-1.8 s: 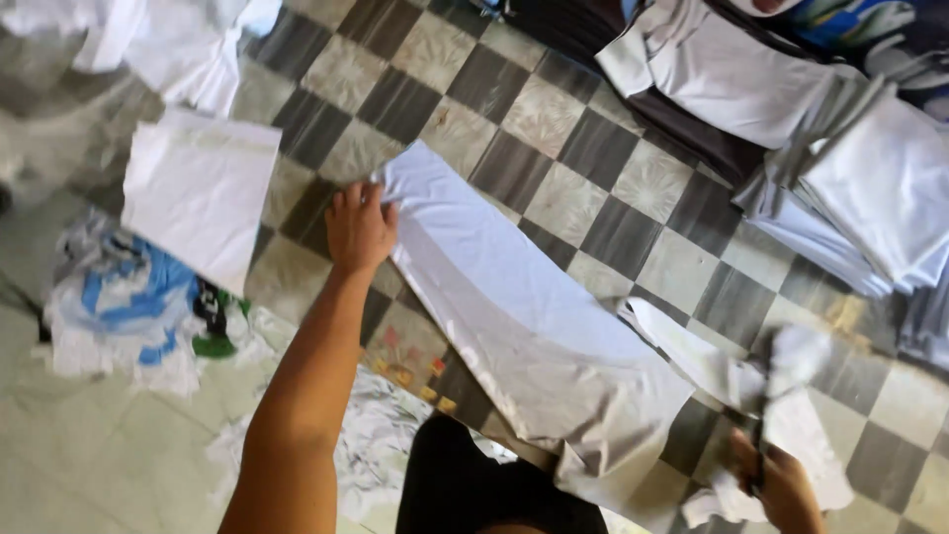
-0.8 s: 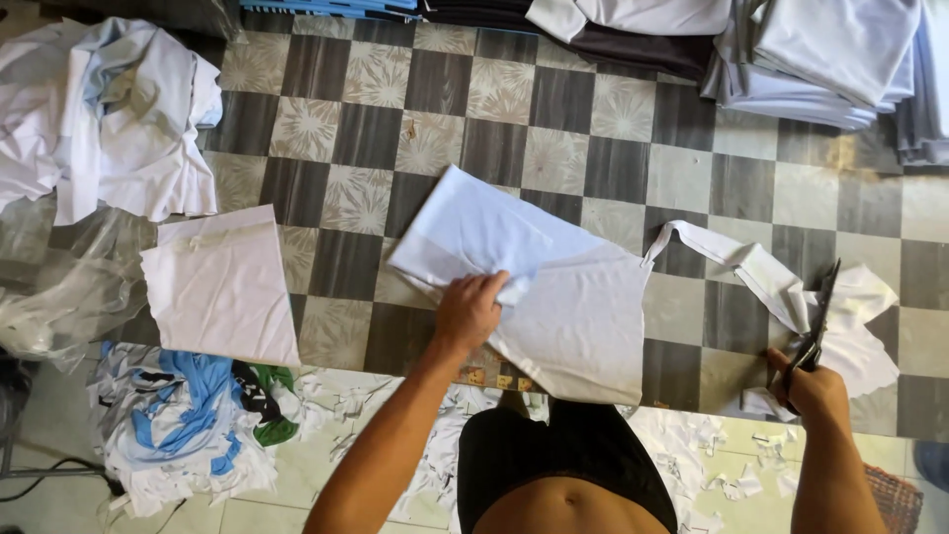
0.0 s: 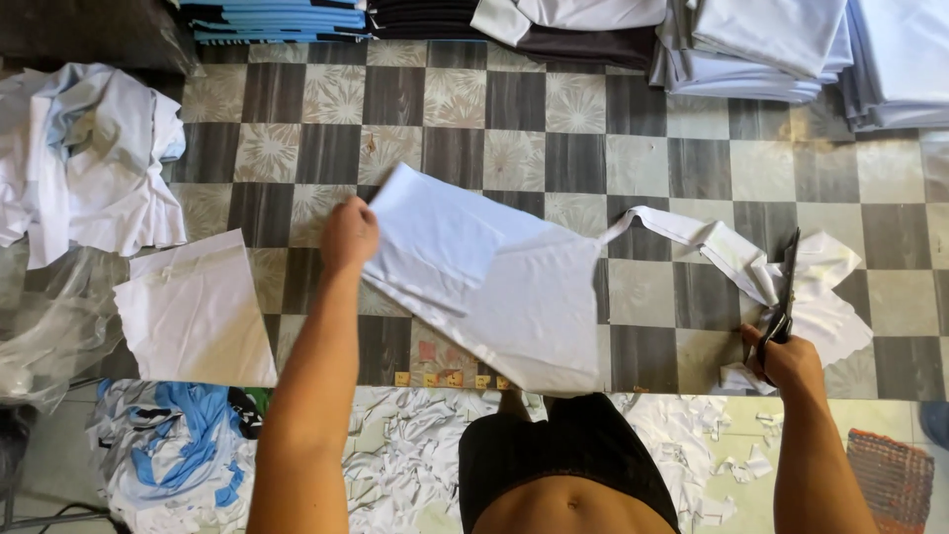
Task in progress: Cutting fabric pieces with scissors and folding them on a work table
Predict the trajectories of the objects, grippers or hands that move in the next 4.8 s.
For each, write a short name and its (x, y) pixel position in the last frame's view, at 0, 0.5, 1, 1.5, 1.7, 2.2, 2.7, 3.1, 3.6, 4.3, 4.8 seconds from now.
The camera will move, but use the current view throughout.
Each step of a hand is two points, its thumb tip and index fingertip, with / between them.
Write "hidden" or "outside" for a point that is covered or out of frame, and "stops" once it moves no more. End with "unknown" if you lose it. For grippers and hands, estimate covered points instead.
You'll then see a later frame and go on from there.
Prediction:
white and pale blue cut fabric panel: (486, 279) (429, 238) (438, 244) (458, 269) (456, 268) (500, 271) (777, 13) (749, 9) stops
black tailor's scissors: (780, 316) (780, 315) (781, 309) (774, 291) (777, 299) (777, 299) (777, 299) (777, 299) (769, 285) (829, 241) (773, 255)
long white fabric offcut: (786, 289) (786, 289) (786, 289) (786, 289) (786, 289) (786, 289) (786, 289) (786, 289) (788, 274) (764, 334) hidden
left hand: (365, 213)/(369, 219) (398, 198)/(395, 211) (368, 253)/(351, 242) (426, 321)/(421, 320) (412, 307)/(406, 311) (453, 295)/(445, 286) outside (691, 42)/(681, 41) (715, 257)/(711, 208) (761, 376)/(772, 335) (294, 269)/(259, 253)
right hand: (744, 329)/(755, 359) (743, 329)/(755, 362) (741, 330)/(756, 354) (753, 333)/(781, 326) (611, 348)/(600, 317) (562, 317)/(562, 318) outside (814, 72)/(834, 46) (740, 318)/(775, 312) (823, 268)/(833, 253) (758, 295)/(780, 278)

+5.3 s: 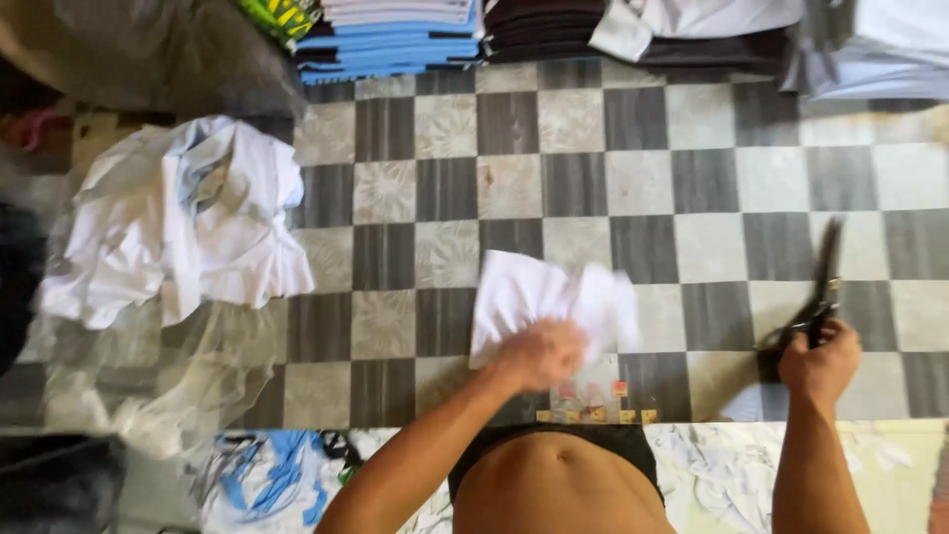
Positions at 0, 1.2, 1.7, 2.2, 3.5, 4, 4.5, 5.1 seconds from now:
black tailor's scissors: (823, 300) (862, 298) (866, 296) hidden outside stops
white, blue and black SAMODA printed fabric: (185, 215) (210, 207) (274, 225) (269, 213) (631, 88) (652, 130) (677, 180) (670, 227)
left hand: (576, 352)/(567, 360) (126, 156)/(135, 168) (253, 154)/(253, 166) (343, 185)/(346, 192) outside unknown
right hand: (802, 330)/(825, 320) (827, 335)/(847, 331) (838, 324)/(859, 324) (829, 241)/(848, 232) unknown

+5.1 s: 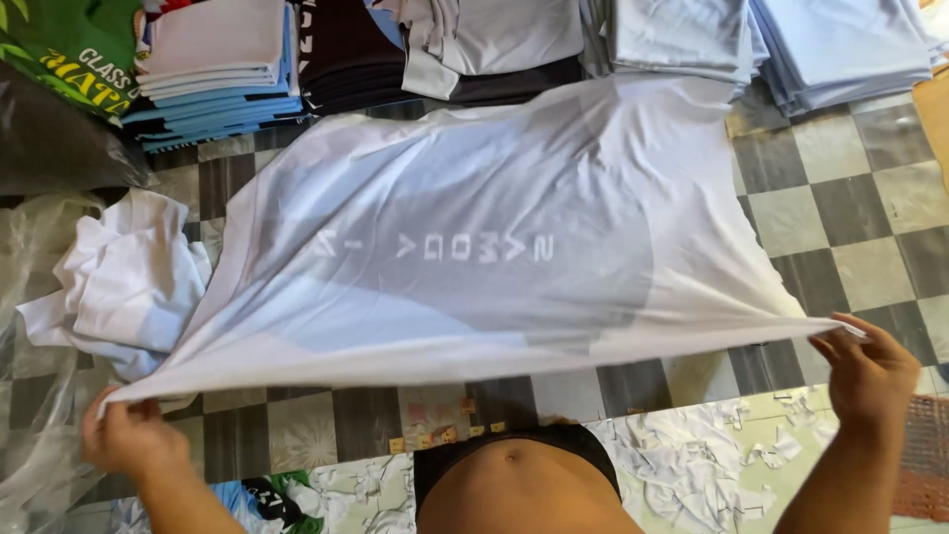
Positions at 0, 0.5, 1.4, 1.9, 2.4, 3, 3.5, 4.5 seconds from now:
black tailor's scissors: (729, 303) (729, 303) (729, 303) (734, 274) (739, 238) (819, 281) stops
white, blue and black SAMODA printed fabric: (482, 245) (498, 299) (483, 277) (489, 258) (474, 232) (472, 234) (485, 319) (446, 271)
left hand: (127, 400)/(108, 390) (143, 328)/(140, 336) (199, 265)/(195, 254) (330, 258)/(306, 238) (277, 311)/(252, 312) (223, 339)/(220, 333) (119, 307)/(104, 306) (129, 319)/(125, 311)
right hand: (829, 326)/(834, 312) (929, 257)/(916, 258) (788, 179)/(793, 194) (676, 228)/(690, 212) (739, 304)/(760, 288) (736, 250)/(749, 245) (869, 222)/(874, 237) (837, 231)/(835, 226)

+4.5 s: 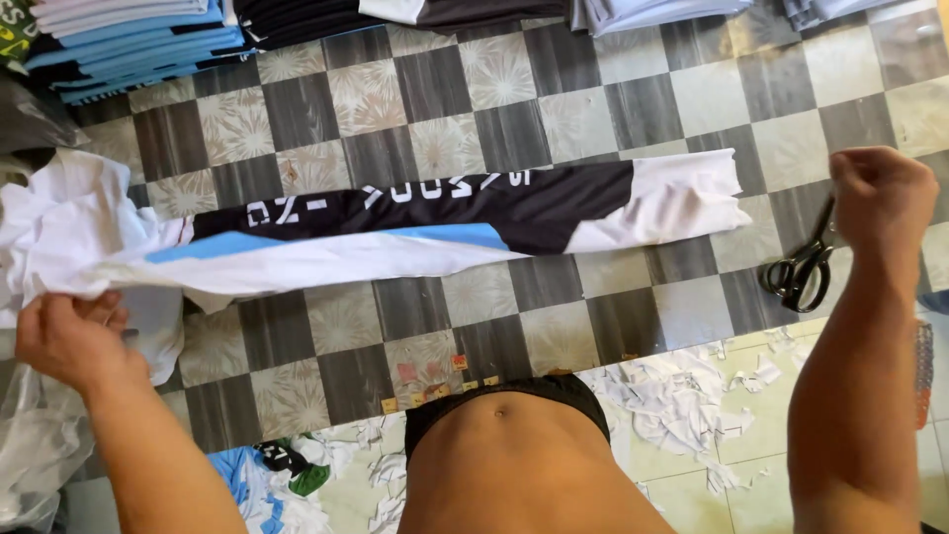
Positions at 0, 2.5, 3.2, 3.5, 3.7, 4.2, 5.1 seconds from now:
white, blue and black SAMODA printed fabric: (423, 225) (414, 123) (467, 187) (453, 229) (463, 250) (470, 238) (458, 204)
right hand: (838, 162)/(835, 156) (846, 203)/(850, 183) (772, 267)/(763, 239) (867, 301)/(847, 283) (901, 299)/(896, 278) (795, 162)/(788, 150) (712, 104)/(730, 90)

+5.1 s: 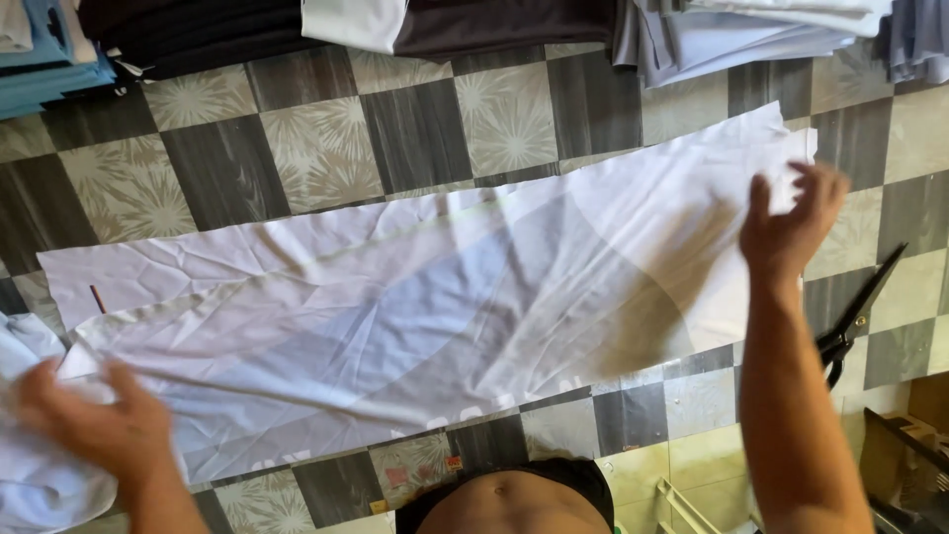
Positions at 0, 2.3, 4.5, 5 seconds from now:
white, blue and black SAMODA printed fabric: (445, 311) (457, 351) (485, 255) (480, 274)
left hand: (110, 361)/(62, 357) (97, 338)/(97, 332) (148, 434)/(148, 432) (173, 432)/(170, 422)
right hand: (759, 173)/(786, 163) (815, 198)/(816, 190) unknown

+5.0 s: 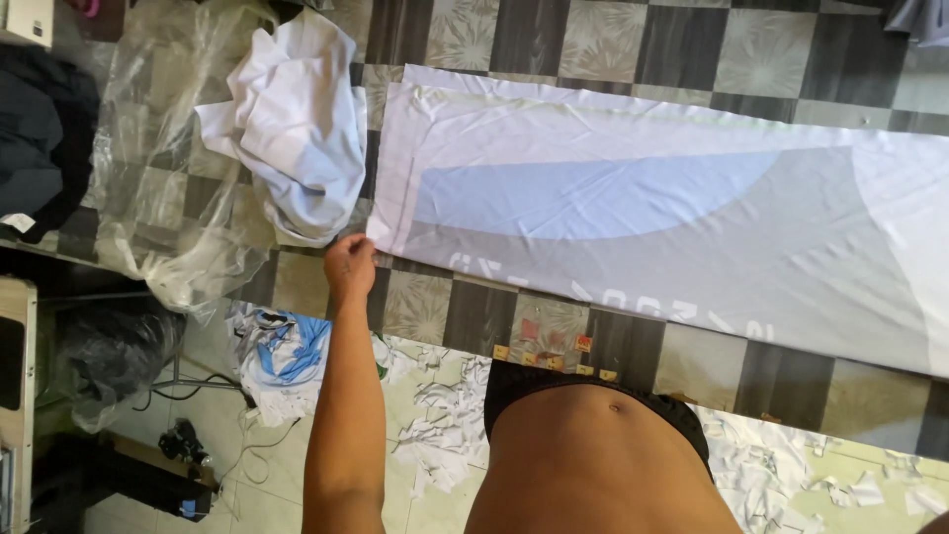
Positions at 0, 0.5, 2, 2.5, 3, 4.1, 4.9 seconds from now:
white, blue and black SAMODA printed fabric: (660, 223) (690, 220) (644, 255) (647, 262) (647, 249) (556, 209) (537, 191)
left hand: (370, 241)/(370, 236) (365, 244)/(361, 242) (349, 256)/(337, 251) (349, 255)/(343, 240) (370, 251)/(363, 242) (377, 156)/(380, 155) (397, 122)/(400, 116)

